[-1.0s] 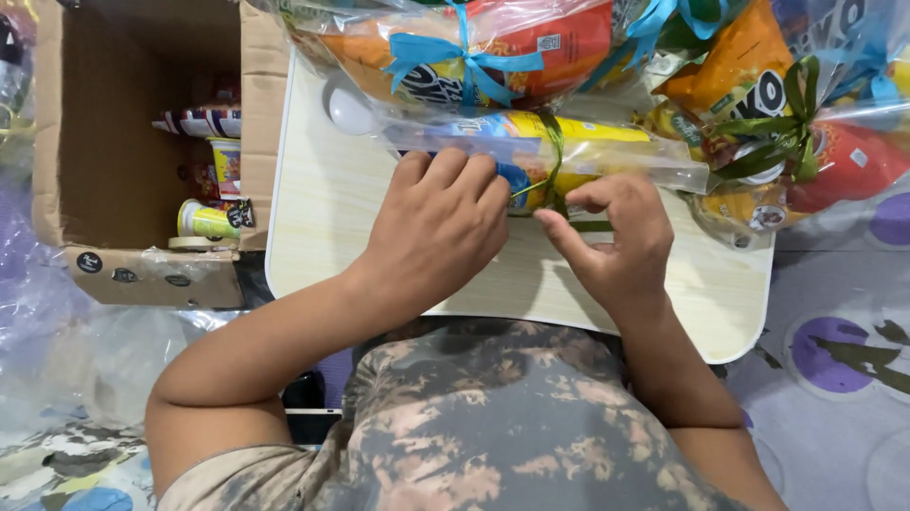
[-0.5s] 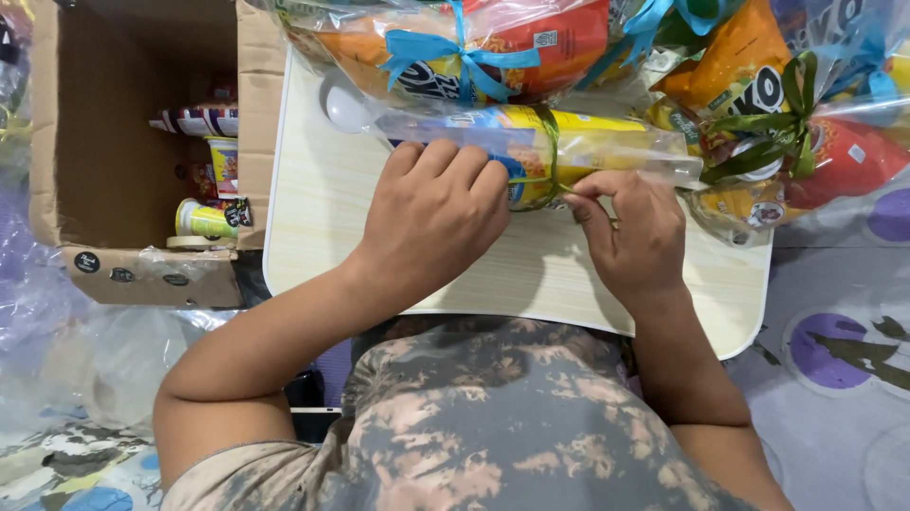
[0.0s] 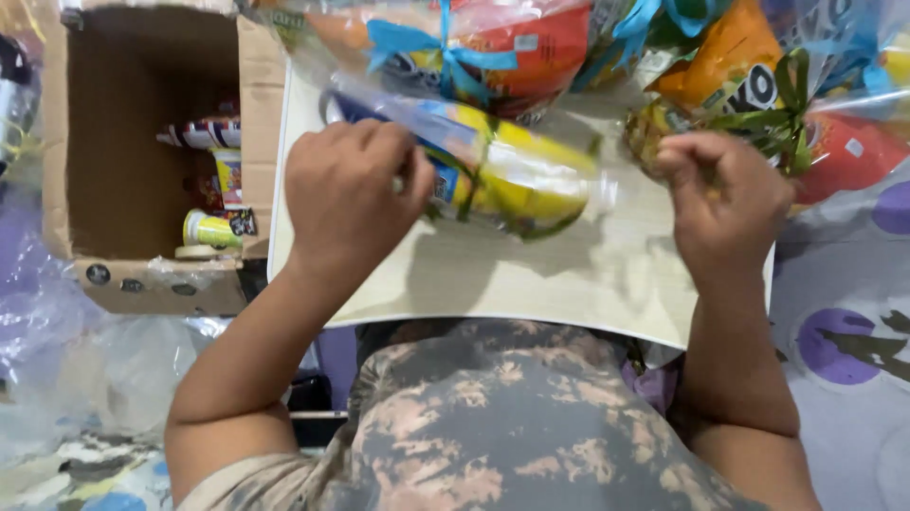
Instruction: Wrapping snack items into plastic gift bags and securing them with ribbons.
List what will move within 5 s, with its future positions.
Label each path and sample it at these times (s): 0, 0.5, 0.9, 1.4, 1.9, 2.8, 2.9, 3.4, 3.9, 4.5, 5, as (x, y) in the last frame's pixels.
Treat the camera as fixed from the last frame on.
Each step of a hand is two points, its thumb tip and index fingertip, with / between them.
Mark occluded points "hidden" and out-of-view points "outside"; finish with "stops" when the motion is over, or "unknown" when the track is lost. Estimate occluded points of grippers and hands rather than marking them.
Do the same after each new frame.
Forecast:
clear gift bag with blue and yellow snacks: (476, 163) (479, 165) (486, 154) (496, 150) (532, 179) (528, 179) (530, 179) (535, 171) stops
olive green ribbon: (475, 182) (484, 197) (506, 185) (517, 171) (551, 204) (559, 208) (561, 210) (563, 192) (553, 210) stops
left hand: (410, 142)/(402, 160) (435, 168)/(420, 187) (456, 205)/(448, 203) (432, 187)/(428, 188) (492, 226)/(494, 233) (534, 221)/(564, 203) (534, 220)/(567, 201) (546, 218)/(553, 200) (544, 209)/(551, 204) (557, 220)/(550, 218) (546, 227)/(551, 209)
right hand: (673, 146)/(674, 152) (480, 270)/(497, 256) (503, 212)/(522, 217) (592, 169)/(610, 176) (651, 209)/(641, 212) (576, 244)/(578, 233) (576, 240)/(596, 211) (569, 203)/(586, 189) (561, 211)/(555, 210) (578, 202)/(574, 171) (573, 218)/(601, 147)

